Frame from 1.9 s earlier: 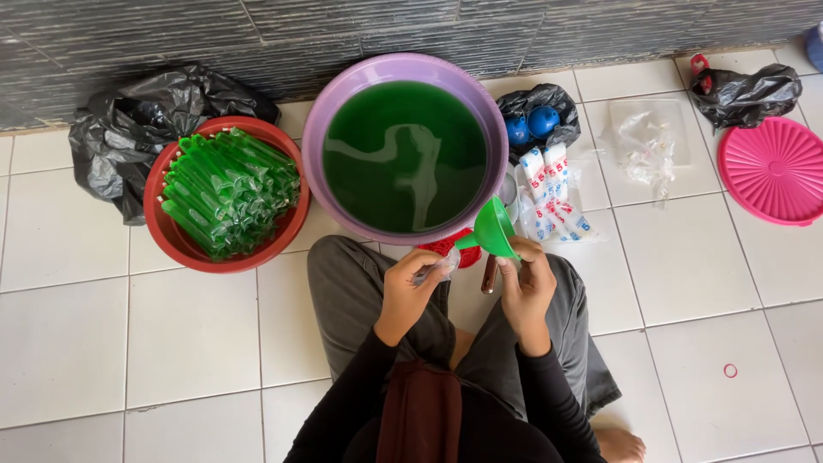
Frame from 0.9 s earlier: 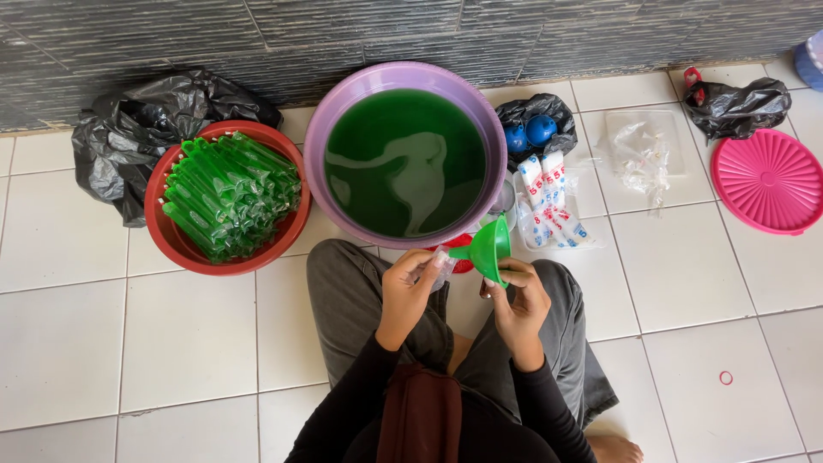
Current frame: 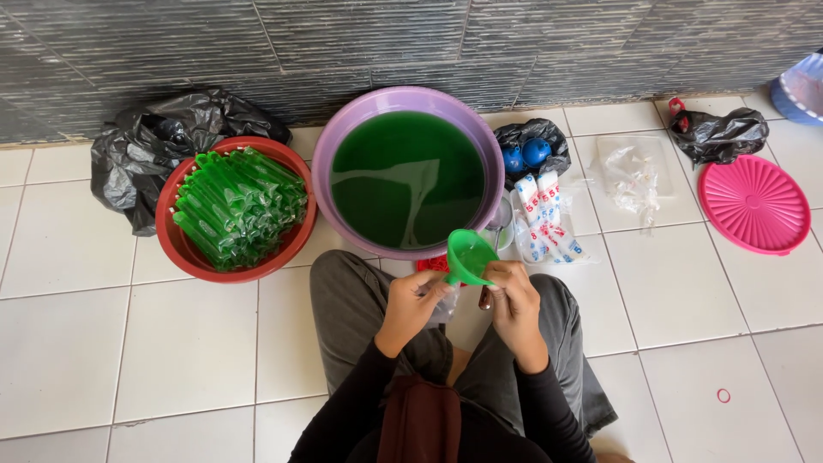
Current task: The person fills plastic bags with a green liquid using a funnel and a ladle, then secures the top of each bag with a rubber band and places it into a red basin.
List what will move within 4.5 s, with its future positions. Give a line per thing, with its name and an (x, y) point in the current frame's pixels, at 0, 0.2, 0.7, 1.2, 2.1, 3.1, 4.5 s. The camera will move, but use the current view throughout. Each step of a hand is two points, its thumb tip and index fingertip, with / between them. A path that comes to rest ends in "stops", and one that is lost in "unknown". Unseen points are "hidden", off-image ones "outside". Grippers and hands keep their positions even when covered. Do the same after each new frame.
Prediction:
green plastic funnel: (469, 258) (463, 273) (449, 327) (420, 338) (412, 221) (401, 279) (343, 214)
metal ladle with wooden handle: (496, 244) (496, 244) (496, 244) (496, 244) (496, 255) (492, 233) (528, 229)
narrow clear plastic bag: (445, 302) (442, 317) (435, 381) (426, 411) (412, 281) (419, 313) (369, 244)
left hand: (453, 281)/(454, 279) (453, 288)/(453, 288) (448, 348)/(444, 332) (445, 390)/(381, 300) (407, 239)/(384, 191) (410, 301)/(380, 259) (366, 232)/(321, 200)
right hand: (495, 280)/(481, 286) (489, 296)/(476, 301) (475, 365)/(459, 367) (453, 352)/(434, 349) (476, 280)/(505, 266) (484, 245)/(491, 243) (510, 282)/(530, 267)

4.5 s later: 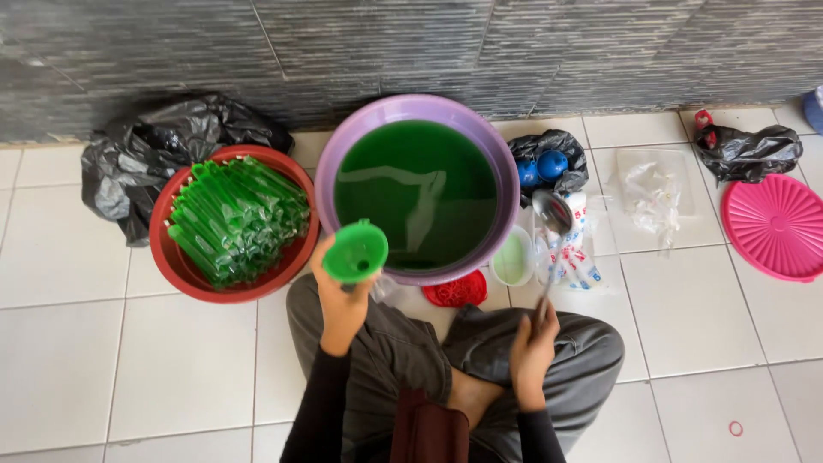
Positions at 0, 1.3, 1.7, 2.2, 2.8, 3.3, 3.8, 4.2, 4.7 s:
green plastic funnel: (355, 255) (422, 238) (431, 209) (424, 212) (411, 193) (402, 186) (401, 192) (404, 200) (401, 208)
metal ladle with wooden handle: (550, 268) (492, 222) (496, 220) (504, 225) (486, 227) (475, 245) (500, 231) (471, 250) (525, 215)
narrow clear plastic bag: (382, 288) (422, 282) (431, 267) (422, 261) (408, 251) (411, 242) (403, 248) (408, 260) hidden
left hand: (379, 275)/(331, 239) (427, 259)/(400, 216) (437, 228)/(399, 185) (413, 233)/(396, 195) (419, 216)/(386, 164) (419, 215)/(370, 154) (416, 215)/(374, 164) (418, 222)/(379, 168) (409, 233)/(375, 182)
right hand: (528, 319)/(548, 303) (535, 234)/(521, 225) (550, 262)/(534, 235) (559, 306)/(554, 262) (499, 265)/(502, 245) (506, 270)/(501, 261) (525, 255)/(525, 244) (503, 266)/(496, 260) (584, 243)/(554, 231)

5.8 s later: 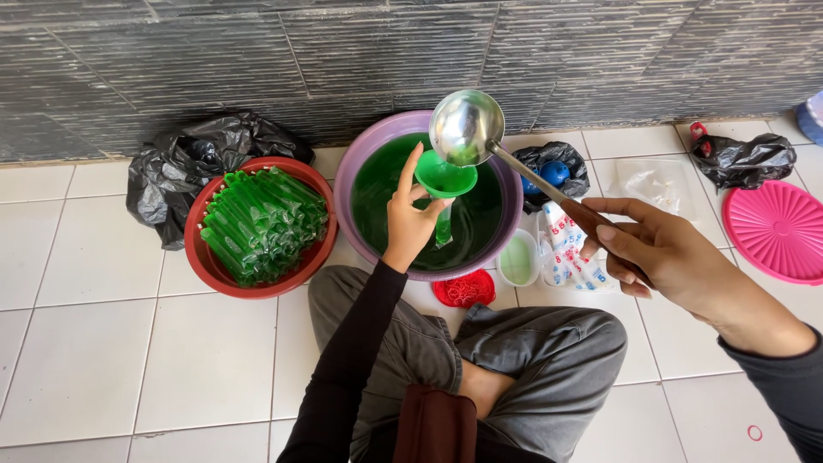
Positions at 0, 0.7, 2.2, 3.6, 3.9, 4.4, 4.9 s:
green plastic funnel: (445, 176) (422, 178) (526, 246) (539, 265) (537, 265) (512, 256) (512, 256)
metal ladle with wooden handle: (536, 181) (537, 196) (531, 288) (514, 297) stops
narrow clear plastic bag: (442, 224) (425, 228) hidden hidden (509, 265) (503, 258) (492, 278)
left hand: (449, 200)/(419, 150) (432, 203)/(400, 155) (519, 245)/(513, 254) (527, 268)/(525, 260) (518, 261)/(515, 260) (512, 258)/(509, 255) (499, 263)/(503, 222)
right hand: (602, 232)/(578, 207) (593, 237)/(568, 217) (533, 295)/(538, 286) (565, 261)/(560, 257) (556, 272)/(552, 273) (510, 274)/(513, 263) (498, 258)/(498, 255)

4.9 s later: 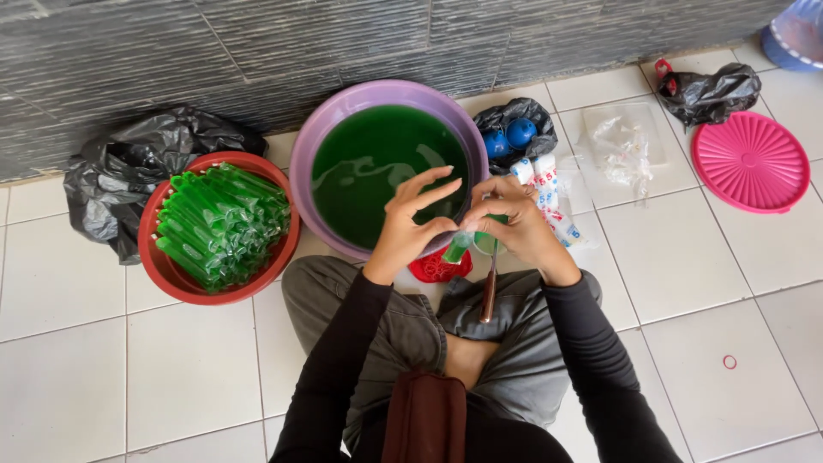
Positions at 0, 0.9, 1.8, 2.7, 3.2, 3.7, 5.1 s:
narrow clear plastic bag: (458, 247) (422, 251) (420, 249) (456, 225) (408, 236) (458, 225) (389, 270)
red rubber band: hidden hidden hidden (476, 213) (457, 204) (416, 221) hidden
left hand: (462, 231)/(461, 187) (428, 251)/(429, 254) (426, 248)/(426, 254) (466, 218)/(463, 225) (419, 202)/(415, 207) (466, 205)/(459, 212) (445, 204)/(436, 217)
right hand: (463, 225)/(463, 222) (471, 249)/(467, 252) (453, 250)/(457, 253) (492, 205)/(481, 212) (542, 193)/(545, 212) (361, 251)/(348, 239) (481, 187)/(460, 209)

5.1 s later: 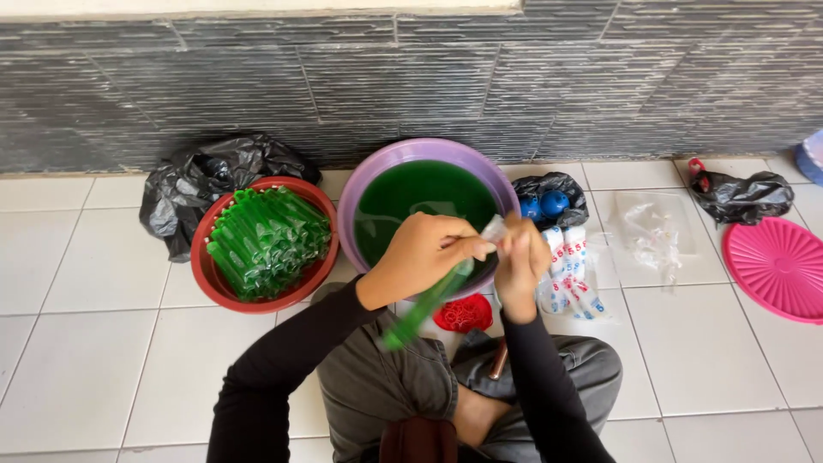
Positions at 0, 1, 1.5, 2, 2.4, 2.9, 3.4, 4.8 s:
narrow clear plastic bag: (431, 300) (468, 257) (439, 280) (450, 279) (446, 279) (444, 283) (450, 271) (436, 270)
left hand: (496, 246)/(484, 258) (454, 232)/(453, 236) (428, 248)/(436, 256) (457, 263)/(453, 274) (448, 262)/(446, 271) (452, 277)/(454, 271) (442, 267)/(452, 264) (428, 266)/(401, 237)
right hand: (526, 239)/(502, 257) (445, 272)/(446, 272) (474, 272)/(456, 267) (448, 282)/(442, 278) (452, 282)/(457, 281) (451, 270)/(443, 266) (475, 268)/(482, 259) (441, 263)/(441, 253)

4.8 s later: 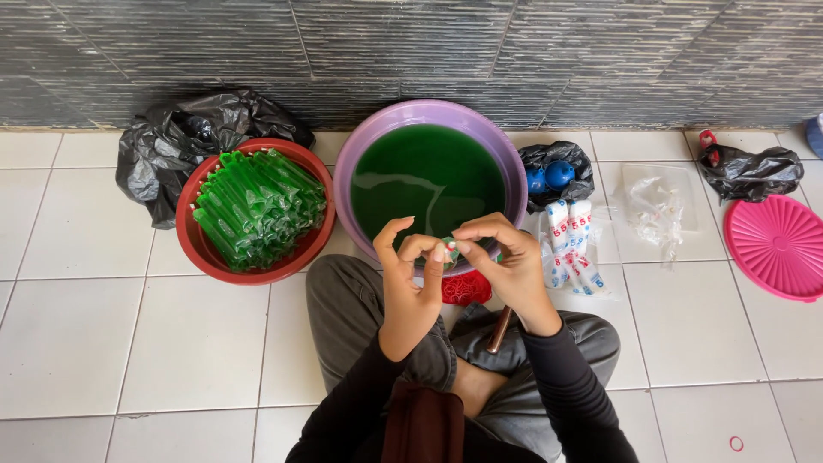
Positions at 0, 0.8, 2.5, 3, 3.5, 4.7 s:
narrow clear plastic bag: (449, 253) (301, 222) hidden hidden hidden hidden
red rubber band: (451, 246) (282, 190) hidden hidden hidden hidden
left hand: (440, 249)/(412, 217) (305, 231)/(291, 226) unknown
right hand: (454, 245)/(454, 235) (317, 260)/(320, 235) (508, 318)/(503, 309) (503, 304)/(499, 295) (557, 270)/(556, 264) (564, 263)/(571, 264)

